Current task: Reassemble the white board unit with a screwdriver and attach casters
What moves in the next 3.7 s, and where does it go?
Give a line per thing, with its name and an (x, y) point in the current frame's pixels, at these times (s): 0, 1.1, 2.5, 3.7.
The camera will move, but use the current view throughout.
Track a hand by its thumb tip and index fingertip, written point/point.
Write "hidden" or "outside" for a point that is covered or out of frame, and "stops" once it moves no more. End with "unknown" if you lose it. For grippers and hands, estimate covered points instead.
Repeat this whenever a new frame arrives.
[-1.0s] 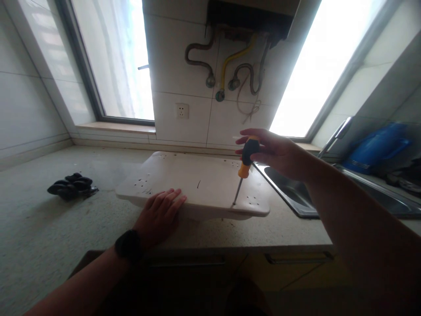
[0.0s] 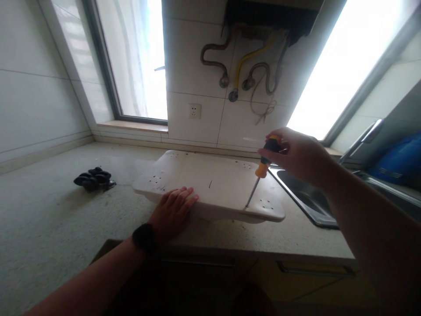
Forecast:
right hand: (258, 152)/(263, 139) (261, 157)/(268, 150) (261, 157)/(265, 141) (272, 156)/(269, 139)

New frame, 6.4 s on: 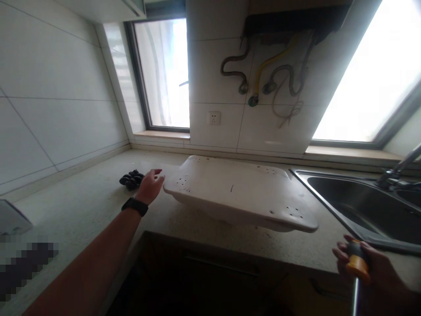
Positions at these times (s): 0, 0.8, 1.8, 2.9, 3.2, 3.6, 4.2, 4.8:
white board unit: (234, 190) hidden (251, 193) (245, 196) (242, 199) (240, 198) (232, 192) (232, 190)
yellow and black screwdriver: hidden (316, 284) (300, 252) (281, 255) (295, 261) (298, 260) (284, 232) (283, 227)

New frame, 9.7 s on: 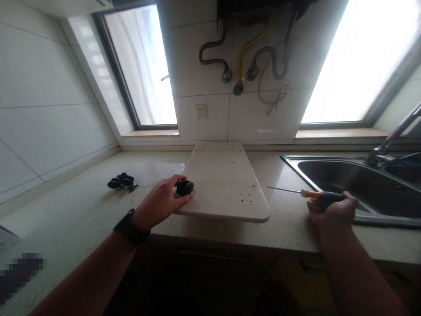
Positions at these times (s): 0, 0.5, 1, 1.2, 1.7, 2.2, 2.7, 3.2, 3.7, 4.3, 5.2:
black caster with metal plate: (185, 188) (201, 186) (236, 193) (240, 194) (241, 194) (242, 195) (245, 196) (245, 190) stops
left hand: (192, 196)/(188, 180) (201, 197)/(210, 183) (228, 193)/(246, 194) (232, 192)/(250, 191) (241, 200)/(243, 185) (244, 192)/(240, 184) (249, 204)/(244, 185) (247, 196)/(247, 180) (250, 195)/(248, 179) (249, 195)/(248, 180) (243, 185)/(241, 179)

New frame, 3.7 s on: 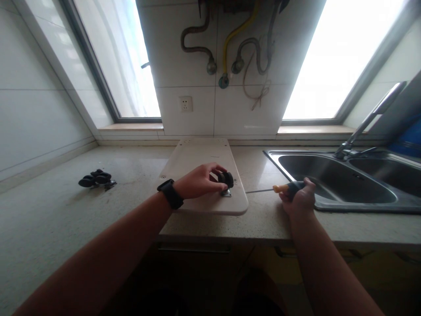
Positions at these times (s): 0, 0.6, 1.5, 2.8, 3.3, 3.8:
left hand: (228, 188)/(228, 173) (228, 188)/(228, 173) (222, 179)/(222, 172) (227, 180)/(229, 174) stops

